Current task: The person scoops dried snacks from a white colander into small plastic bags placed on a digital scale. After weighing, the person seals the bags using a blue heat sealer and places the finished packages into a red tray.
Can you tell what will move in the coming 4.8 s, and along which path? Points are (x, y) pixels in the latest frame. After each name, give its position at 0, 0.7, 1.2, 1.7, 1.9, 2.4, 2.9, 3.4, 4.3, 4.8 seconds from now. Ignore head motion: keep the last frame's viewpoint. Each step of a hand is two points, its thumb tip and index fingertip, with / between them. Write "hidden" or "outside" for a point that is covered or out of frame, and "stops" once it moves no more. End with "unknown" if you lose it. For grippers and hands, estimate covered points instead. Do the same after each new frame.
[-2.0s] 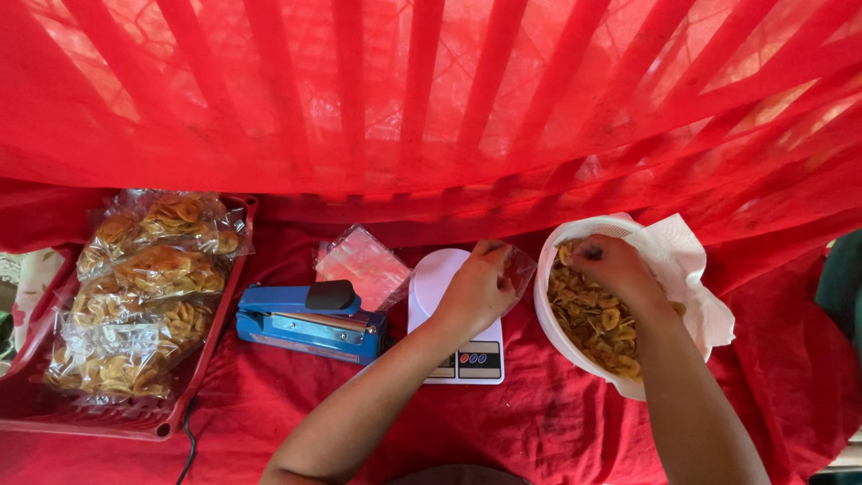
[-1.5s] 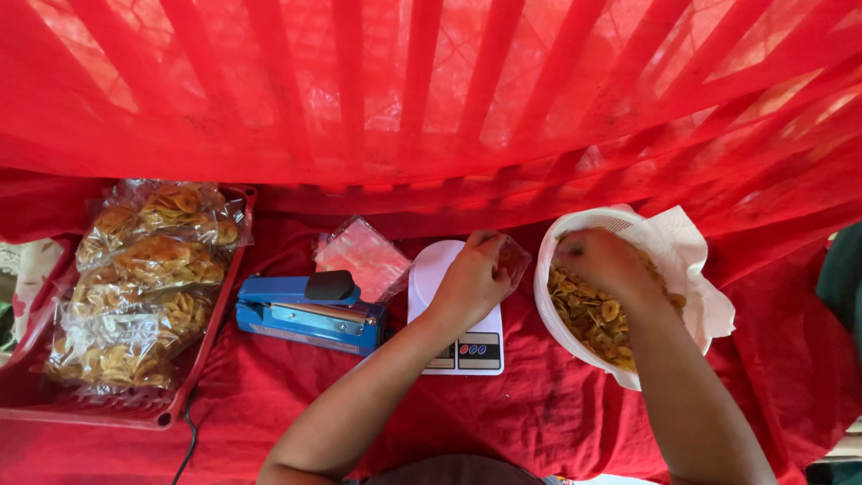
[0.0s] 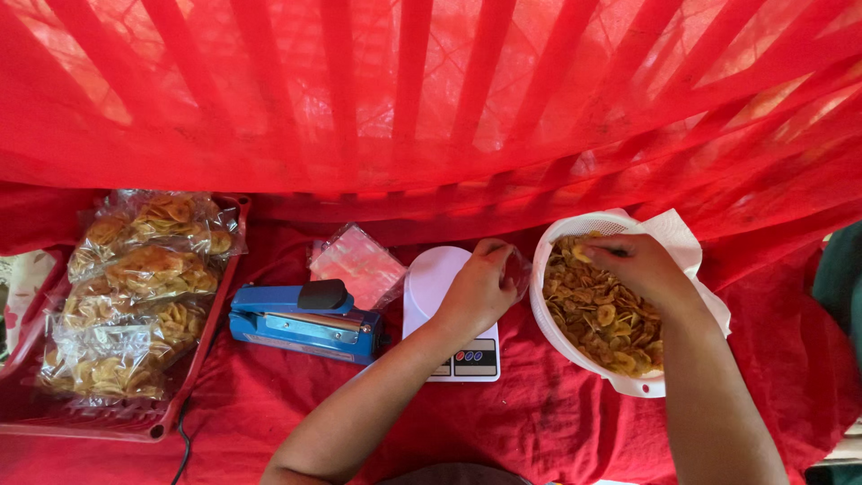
golden dried chip: hidden hidden hidden hidden hidden (580, 275) (539, 267) hidden hidden hidden
left hand: (510, 280)/(513, 244) (505, 281)/(512, 249) (523, 287)/(515, 256) (504, 294)/(507, 255) (504, 284)/(509, 249) (517, 290)/(518, 264) (525, 291)/(521, 261) (510, 285)/(508, 249) (508, 287)/(513, 256) (526, 291)/(525, 262)
right hand: (587, 254)/(584, 249) (611, 313)/(613, 299) (563, 251)/(561, 241) (583, 284)/(576, 276) (591, 279)/(590, 267) (591, 272)/(589, 267) (549, 263)/(549, 255) (578, 302)/(568, 283) (572, 293)/(569, 288) (546, 274)/(541, 264)

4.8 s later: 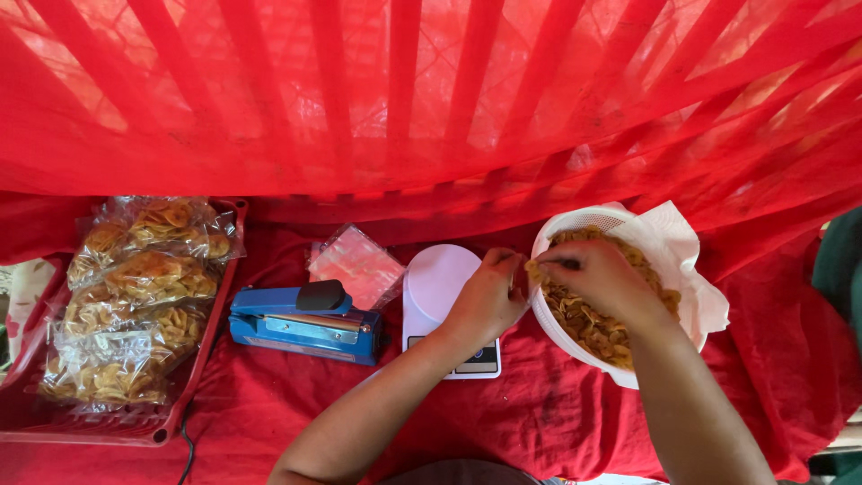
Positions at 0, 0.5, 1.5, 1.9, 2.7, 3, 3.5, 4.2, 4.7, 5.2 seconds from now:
small clear plastic snack bag: (517, 280) (512, 270) (516, 274) (514, 272) (508, 267) stops
left hand: (524, 287)/(523, 258) (510, 281)/(508, 247) (526, 284)/(520, 253) (508, 281)/(509, 246) (501, 276)/(505, 247) (501, 278)/(501, 245) (495, 274)/(500, 248) (500, 272)/(499, 242) (499, 268)/(495, 238) (499, 271)/(498, 234)
right hand: (544, 269)/(539, 260) (544, 295)/(544, 282) (561, 253)/(560, 244) (566, 282)/(567, 270) (565, 275)/(564, 265) (568, 265)/(569, 261) (531, 247)/(536, 242) (547, 240)/(547, 233) (559, 260)/(555, 250) (545, 268)/(545, 254)

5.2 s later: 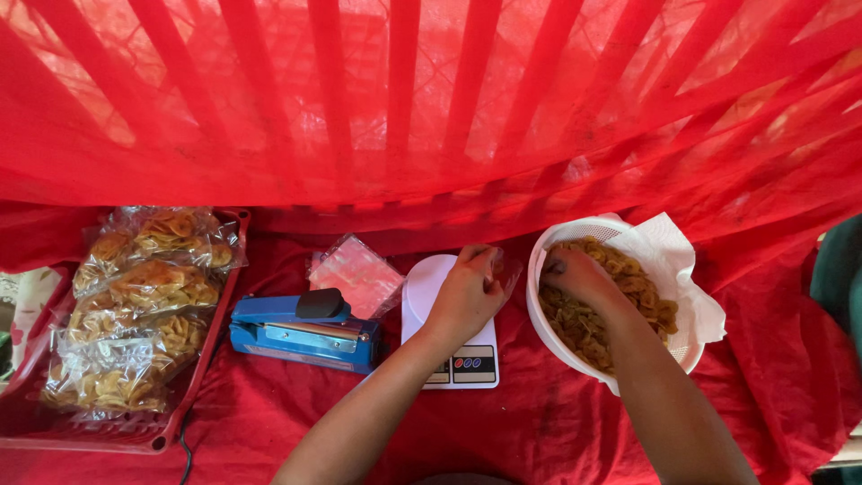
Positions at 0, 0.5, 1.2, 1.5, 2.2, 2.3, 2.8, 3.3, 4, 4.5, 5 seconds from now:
small clear plastic snack bag: (502, 275) (502, 276) (498, 275) (491, 268) (504, 278) (502, 279) (499, 282) (485, 281) (467, 269) (446, 286) (446, 290)
left hand: (500, 281)/(498, 244) (506, 284)/(504, 249) (510, 281)/(498, 249) (486, 276)/(487, 243) (510, 284)/(504, 252) (501, 293)/(502, 257) (499, 296)/(500, 260) (484, 289)/(496, 254) (459, 265)/(465, 257) (441, 318)/(462, 302) (429, 326)/(451, 311)
right hand: (545, 278)/(545, 264) (545, 258)/(548, 252) (505, 263)/(507, 249) (551, 289)/(550, 278) (527, 261)/(524, 251) (543, 251)/(542, 243) (559, 254)/(564, 250) (502, 278)/(494, 269) (488, 295)/(486, 283) (480, 326)/(466, 307) (492, 346)/(478, 333)

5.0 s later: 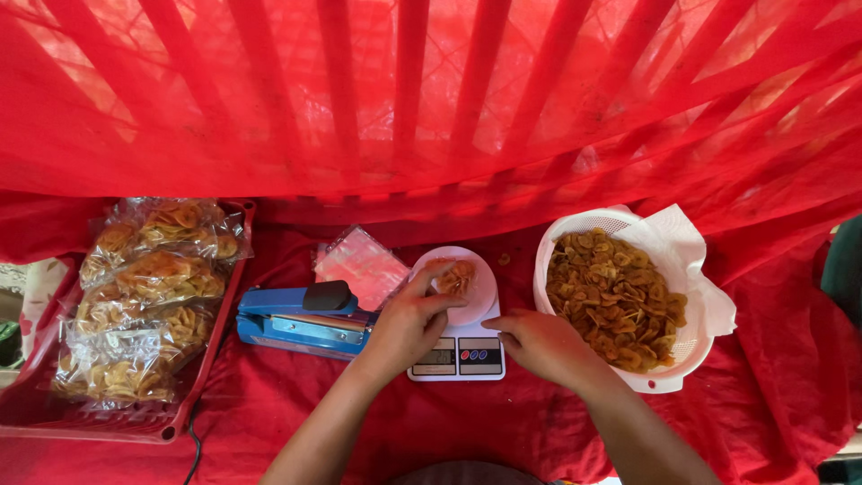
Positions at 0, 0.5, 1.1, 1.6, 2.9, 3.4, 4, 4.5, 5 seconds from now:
left hand: (439, 317)/(461, 302) (451, 332)/(468, 307) (448, 327)/(460, 289) (450, 319)/(464, 283) (448, 309)/(463, 298) (443, 311)/(457, 298) (446, 297)/(460, 288) (452, 315)/(465, 312) (448, 317)/(461, 312)
right hand: (501, 338)/(487, 325) (526, 306)/(514, 294) (471, 300)/(469, 286) (476, 296)/(473, 284) (481, 322)/(478, 315) (472, 316)/(468, 306) (598, 279)/(600, 264) (611, 281)/(615, 267) (479, 326)/(480, 317)

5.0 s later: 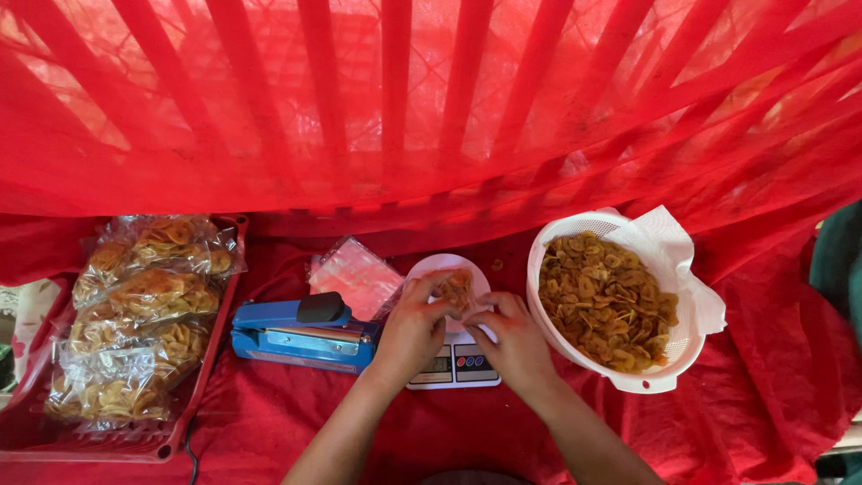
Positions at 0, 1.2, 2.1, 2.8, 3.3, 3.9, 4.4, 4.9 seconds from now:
small clear plastic snack bag: (455, 294) (450, 289) (461, 293) (468, 270) (459, 302) (455, 304) (452, 302) (468, 304)
left hand: (441, 322)/(453, 317) (443, 331)/(458, 301) (462, 289)/(464, 280) (438, 270)/(446, 269) (440, 311)/(455, 302) (423, 301)/(433, 302) (445, 351)/(456, 334) (452, 317)/(439, 306)
right hand: (472, 330)/(473, 321) (481, 315)/(481, 304) (560, 280)/(563, 265) (498, 279)/(483, 252) (498, 326)/(475, 307) (520, 336)/(498, 322) (499, 349)/(467, 327) (490, 307)/(502, 304)

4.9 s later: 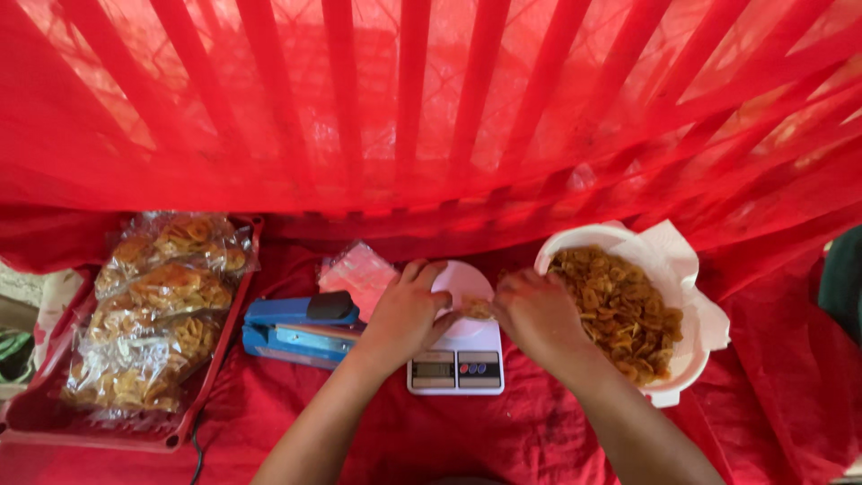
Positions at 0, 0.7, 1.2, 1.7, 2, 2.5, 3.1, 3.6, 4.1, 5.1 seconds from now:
small clear plastic snack bag: (473, 307) (484, 275) (480, 257) (460, 252) (456, 253) (459, 253) (469, 267) (469, 274) (458, 277) (303, 344)
left hand: (456, 319)/(444, 307) (466, 269)/(459, 222) (430, 236)/(447, 228) (430, 240)/(441, 243) (425, 239)/(436, 244) (422, 238)/(431, 242) (441, 247)/(451, 251) (439, 253)/(448, 259) (428, 253)/(439, 256) (287, 363)/(287, 342)
right hand: (494, 311)/(505, 308) (522, 268)/(517, 240) (513, 245)/(506, 236) (502, 255)/(495, 247) (497, 260)/(493, 260) (505, 259)/(496, 260) (512, 257)/(501, 253) (501, 257)/(484, 257) (490, 258)/(475, 253) (323, 346)/(299, 334)

